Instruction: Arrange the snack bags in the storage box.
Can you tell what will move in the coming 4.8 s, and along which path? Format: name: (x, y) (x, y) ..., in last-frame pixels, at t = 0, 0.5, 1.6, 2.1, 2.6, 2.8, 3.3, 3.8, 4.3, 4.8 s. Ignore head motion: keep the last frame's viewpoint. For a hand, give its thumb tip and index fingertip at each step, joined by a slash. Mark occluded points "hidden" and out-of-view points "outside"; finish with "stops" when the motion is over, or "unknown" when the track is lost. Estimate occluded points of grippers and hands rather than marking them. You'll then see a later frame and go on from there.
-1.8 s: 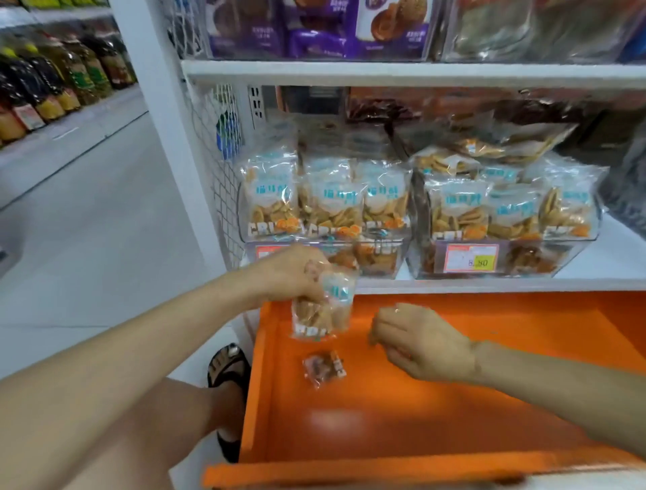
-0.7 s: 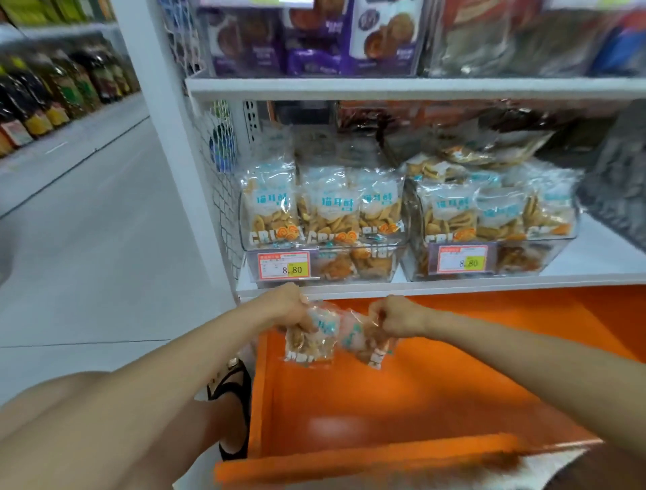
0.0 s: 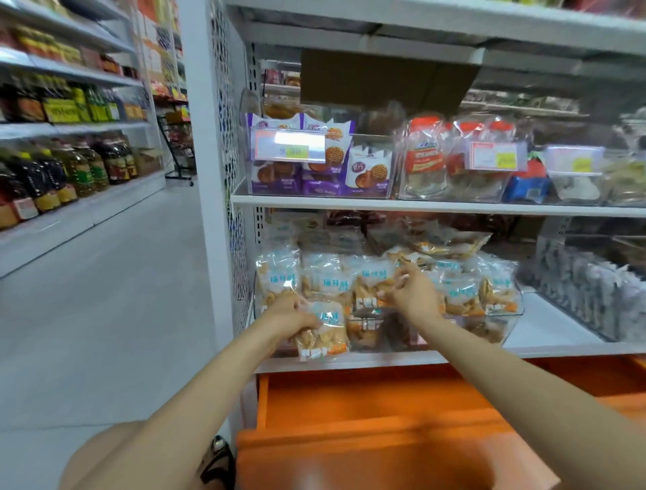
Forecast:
clear snack bag with teal lettering: (322, 330) (321, 327) (345, 329) (366, 303) (329, 288) (297, 294) (288, 299) (281, 302) (280, 305) (279, 294)
left hand: (322, 325)/(312, 311) (319, 323)/(308, 304) (344, 326)/(337, 282) (333, 291)/(319, 278) (275, 313)/(271, 278) (267, 307)/(273, 270) (282, 319)/(284, 289) (267, 320)/(276, 291) (264, 308)/(267, 296) (351, 294)/(349, 283)
right hand: (382, 293)/(393, 278) (367, 307)/(373, 281) (374, 297)/(365, 281) (366, 317)/(367, 309) (328, 301)/(334, 288) (296, 301)/(307, 291) (288, 300)/(302, 270) (305, 305)/(287, 296) (307, 312)/(296, 308) (413, 249)/(401, 233)

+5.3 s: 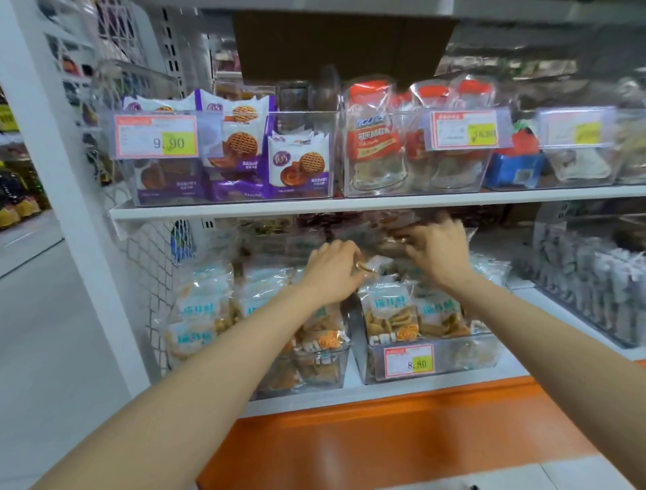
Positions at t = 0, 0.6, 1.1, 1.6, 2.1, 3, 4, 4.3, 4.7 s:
clear snack bag with teal lettering: (424, 240) (464, 256) (468, 260) (479, 272) (497, 287) (506, 335) (448, 307) (447, 320) (452, 326)
left hand: (366, 265)/(358, 245) (361, 244)/(343, 228) (366, 251)/(364, 246) (368, 278)/(364, 272) (426, 307)/(436, 314) (435, 317)/(457, 316) (437, 312)/(433, 283) (437, 315)/(430, 300) (442, 320)/(429, 313)
right hand: (409, 244)/(402, 231) (467, 259)/(476, 247) (469, 272)/(472, 248) (478, 289)/(486, 237) (501, 303)/(506, 271) (517, 351)/(498, 319) (450, 321)/(451, 295) (464, 323)/(463, 313) (474, 326)/(469, 320)

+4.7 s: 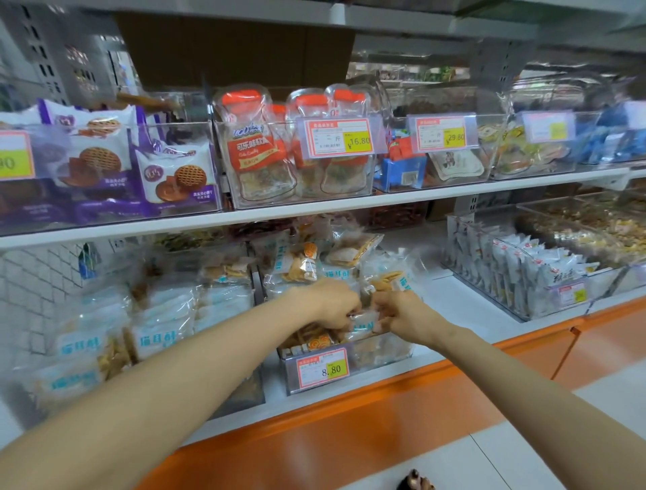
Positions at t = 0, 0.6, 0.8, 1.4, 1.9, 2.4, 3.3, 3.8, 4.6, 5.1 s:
clear snack bag with teal lettering: (362, 325) (357, 326) (354, 327) (359, 328) (362, 317) (389, 346) (380, 293) (356, 324) (354, 333) (361, 343)
clear snack bag with teal lettering: hidden hidden hidden hidden hidden hidden hidden (398, 289) (408, 289) (413, 324)
left hand: (355, 320)/(344, 315) (342, 338)/(344, 321) (341, 338)/(342, 321) (345, 352)/(354, 329) (334, 319)/(344, 289) (352, 358)/(359, 339) (342, 344)/(351, 327) (347, 322)/(334, 314) (340, 332)/(328, 335) (350, 300)/(352, 290)
right hand: (386, 321)/(377, 318) (366, 330)/(370, 323) (363, 326)/(367, 323) (371, 326)/(370, 323) (381, 316)/(375, 315) (403, 337)/(388, 327) (394, 298)/(396, 305) (369, 323)/(371, 318) (372, 325)/(366, 319) (402, 309)/(400, 294)

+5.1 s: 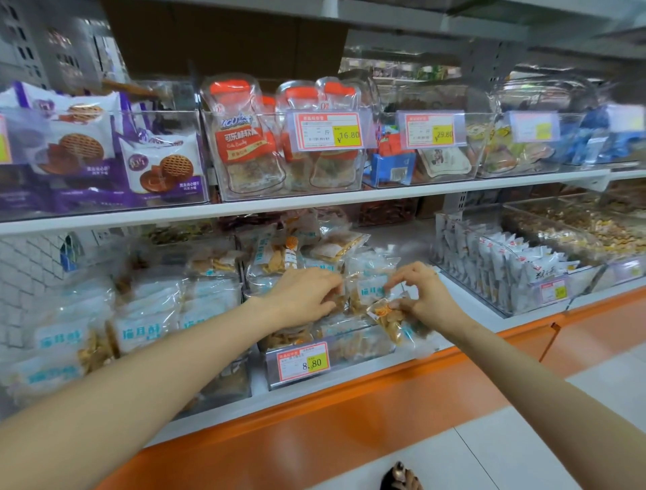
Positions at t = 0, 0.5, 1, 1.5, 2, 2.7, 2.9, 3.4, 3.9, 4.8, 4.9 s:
clear snack bag with teal lettering: (400, 319) (378, 289) (355, 283) (370, 288) (370, 289) (371, 292) (371, 293) (371, 294) hidden hidden hidden
clear snack bag with teal lettering: (274, 255) (274, 255) (271, 247) (281, 237) (328, 280) (327, 301) (327, 301) (331, 293) (331, 295) hidden hidden
clear snack bag with teal lettering: (337, 247) (337, 247) (337, 247) (337, 247) (337, 247) (337, 247) (337, 247) (332, 241) (390, 288) (371, 295) (368, 295)
left hand: (338, 295)/(341, 285) (327, 295)/(330, 273) (282, 258)/(271, 228) (295, 248)/(283, 224) (334, 282)/(327, 248) (337, 303)/(326, 281) (337, 295)/(328, 272) (338, 301)/(333, 267) (333, 302)/(329, 267) (350, 338)/(347, 322) (351, 339)/(352, 326)
right hand: (389, 304)/(387, 289) (382, 270)/(393, 258) (343, 294)/(353, 246) (330, 300)/(313, 295) (376, 302)/(351, 286) (340, 309)/(349, 300) (350, 280)/(353, 278) (340, 240)/(332, 229) (410, 279)/(407, 271) (384, 316)/(375, 298) (383, 313)/(371, 290)

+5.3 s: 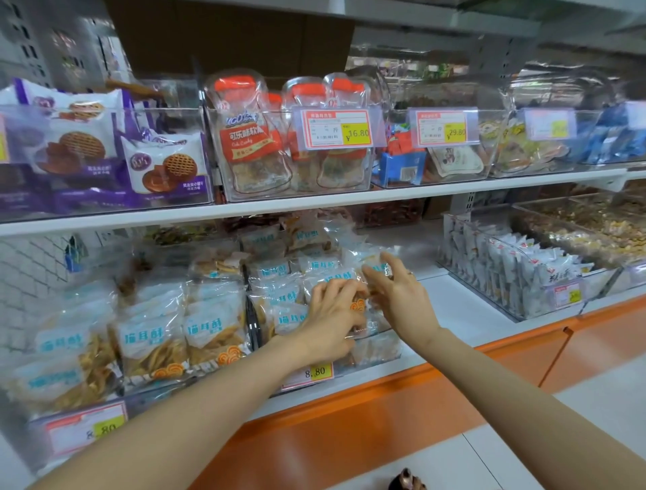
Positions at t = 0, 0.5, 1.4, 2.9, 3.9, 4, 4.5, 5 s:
clear snack bag with teal lettering: (368, 293) (368, 300) hidden hidden hidden hidden (388, 304) (388, 304)
clear snack bag with teal lettering: hidden hidden (348, 275) (381, 297) (378, 297) (377, 298) (339, 296) (339, 296)
clear snack bag with teal lettering: hidden hidden hidden hidden hidden hidden (309, 234) (346, 225)
left hand: (358, 331)/(363, 328) (365, 324)/(373, 317) (343, 264)/(336, 259) (376, 311)/(390, 284) (381, 315)/(391, 297) (382, 303)/(387, 287) (267, 264)/(265, 249) (282, 258)/(283, 248)
right hand: (381, 303)/(366, 276) (376, 318)/(367, 281) (363, 293)/(369, 245) (403, 317)/(403, 303) (396, 310)/(395, 294) (396, 310)/(394, 295) (298, 218)/(314, 206) (348, 212)/(349, 204)

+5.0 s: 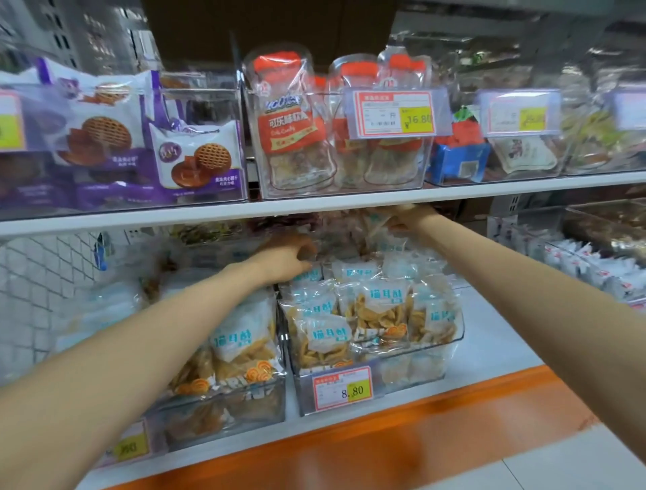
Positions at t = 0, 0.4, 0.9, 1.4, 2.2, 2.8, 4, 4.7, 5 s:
clear snack bag with teal lettering: (384, 227) (434, 221) (406, 221) (390, 227) (351, 236) (343, 256) (349, 268) stops
left hand: (314, 261)/(315, 250) (358, 237)/(357, 234) (329, 249)/(329, 250) (326, 248)/(318, 248) (327, 267)/(333, 267) (326, 249)/(334, 237) (339, 259)/(345, 238) (339, 260)/(341, 246) (318, 259)/(320, 249)
right hand: (386, 213)/(387, 204) (437, 219)/(442, 210) (409, 218)/(408, 205) (385, 217)/(389, 198) (355, 248)/(349, 221) (351, 264)/(347, 251) (396, 234)/(387, 219) (382, 246)/(373, 242) (396, 235)/(392, 230)

